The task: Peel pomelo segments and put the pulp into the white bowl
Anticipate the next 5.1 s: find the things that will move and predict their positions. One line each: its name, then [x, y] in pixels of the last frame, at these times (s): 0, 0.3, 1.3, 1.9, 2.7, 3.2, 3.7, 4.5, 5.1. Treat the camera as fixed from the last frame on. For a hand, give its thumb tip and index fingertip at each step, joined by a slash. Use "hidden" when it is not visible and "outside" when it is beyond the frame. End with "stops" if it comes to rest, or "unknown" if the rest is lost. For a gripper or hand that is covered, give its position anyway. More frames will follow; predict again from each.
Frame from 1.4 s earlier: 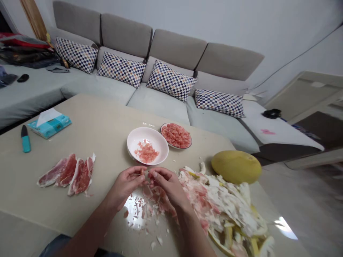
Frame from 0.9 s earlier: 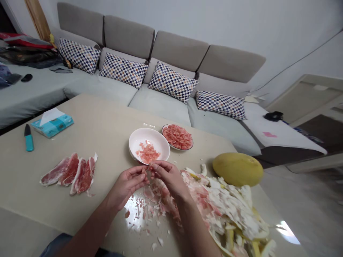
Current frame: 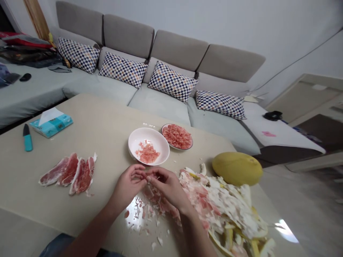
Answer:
left hand: [149, 179]/[145, 169] [148, 179]/[146, 175] [140, 169]/[137, 165] [146, 161]/[149, 154] [123, 212]/[126, 204] [143, 163]/[148, 160] [134, 190]/[134, 196] [140, 201]/[144, 205] [142, 196]/[144, 200]
right hand: [147, 178]/[145, 175] [148, 179]/[147, 178] [179, 170]/[184, 183] [161, 179]/[157, 179] [155, 179]/[152, 180] [160, 157]/[155, 154] [162, 177]/[157, 174] [164, 178]/[158, 175] [164, 179]/[157, 175]

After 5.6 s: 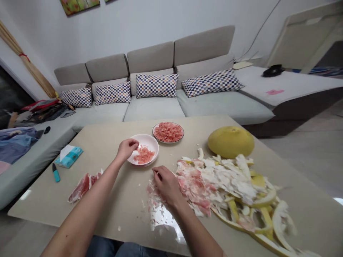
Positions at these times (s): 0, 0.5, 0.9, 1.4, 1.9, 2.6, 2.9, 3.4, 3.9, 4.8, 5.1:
pink pomelo segment: [96, 178] [96, 178] [96, 178] [95, 190] [95, 201] [134, 194] [136, 196] [133, 196] [132, 196] [128, 189] [132, 187]
left hand: [138, 144]/[140, 145] [106, 195]/[106, 201] [89, 208]/[94, 213] [91, 210]/[95, 215] [85, 210]/[92, 203] [134, 175]/[140, 176] [142, 182]/[145, 180] [140, 182]/[143, 179] [140, 183]/[143, 185] [132, 179]/[133, 173] [136, 181]/[137, 171]
right hand: [156, 173]/[151, 171] [152, 176]/[147, 175] [118, 195]/[114, 187] [100, 181]/[102, 176] [101, 185]/[108, 190] [138, 181]/[140, 181] [142, 183]/[145, 187] [144, 178]/[146, 182] [146, 177]/[149, 182] [147, 180]/[144, 182] [142, 190]/[140, 189]

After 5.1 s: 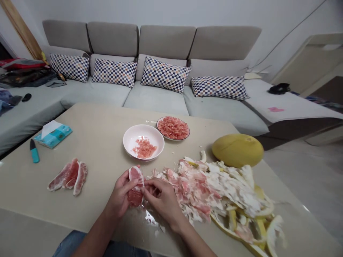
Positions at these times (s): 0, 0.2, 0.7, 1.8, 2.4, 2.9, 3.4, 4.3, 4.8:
left hand: [139, 178]/[138, 166] [140, 179]/[138, 166] [140, 176]/[141, 167] [141, 177]/[135, 165] [137, 175]/[137, 165] [135, 171]/[133, 170] [140, 176]/[141, 177] [132, 170]/[144, 174] [139, 174]/[144, 191]
right hand: [143, 189]/[141, 187] [145, 187]/[140, 190] [151, 187]/[148, 190] [148, 189]/[144, 192] [144, 184]/[147, 192] [139, 197]/[142, 199] [163, 182]/[165, 195] [149, 187]/[144, 182] [145, 194]/[141, 191]

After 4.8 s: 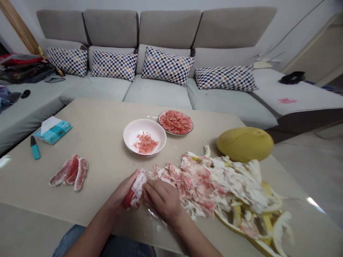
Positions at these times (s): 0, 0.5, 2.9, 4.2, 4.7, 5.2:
pink pomelo segment: [136, 190] [130, 184] [132, 190] [137, 183] [137, 181] [140, 184]
left hand: [139, 170]/[144, 187] [134, 166]/[141, 176] unknown
right hand: [146, 190]/[141, 187] [161, 173]/[155, 169] [143, 192]/[137, 188] [149, 181]/[145, 179] [147, 183]/[143, 184] [154, 180]/[153, 183]

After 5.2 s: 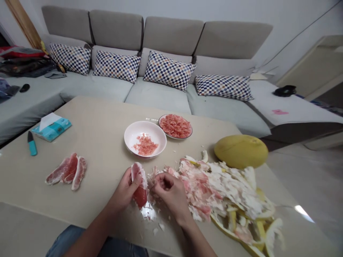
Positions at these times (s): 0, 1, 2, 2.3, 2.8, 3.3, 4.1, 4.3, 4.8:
pink pomelo segment: [140, 186] [134, 173] [148, 181] [145, 185] [138, 191] [137, 188] [136, 189] [135, 189] [133, 184]
left hand: [142, 173]/[143, 171] [133, 168]/[133, 164] [147, 182]/[150, 173] [152, 191]/[151, 175] [146, 180]/[146, 179] [150, 187]/[147, 182] [150, 191]/[145, 187] [147, 187]/[144, 184] [142, 177]/[142, 170]
right hand: [154, 182]/[153, 185] [159, 175]/[154, 175] [155, 180]/[155, 184] [151, 184]/[152, 187] [153, 180]/[155, 185] [146, 183]/[147, 178] [153, 185]/[154, 184] [156, 179]/[156, 180] [152, 147]/[149, 144]

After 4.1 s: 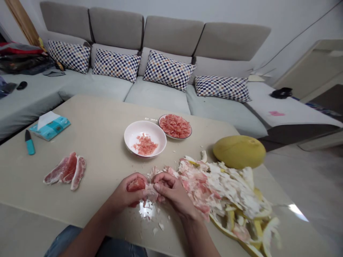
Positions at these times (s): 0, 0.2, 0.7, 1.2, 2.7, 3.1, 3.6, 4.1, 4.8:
pink pomelo segment: [137, 189] [135, 189] [133, 184] [136, 184] [138, 185] [139, 188] [134, 183] [146, 186] [146, 188]
left hand: [150, 191]/[146, 187] [147, 187]/[144, 184] [142, 177]/[142, 170] [145, 179]/[143, 171] [143, 177]/[145, 177] [141, 177]/[147, 178] [136, 172]/[142, 169] [151, 191]/[148, 184] [150, 194]/[147, 191]
right hand: [154, 185]/[155, 184] [157, 180]/[156, 180] [152, 147]/[149, 144] [147, 176]/[146, 174] [147, 184]/[149, 187] [151, 186]/[151, 193] [156, 184]/[151, 188] [153, 188]/[151, 174] [155, 182]/[150, 183]

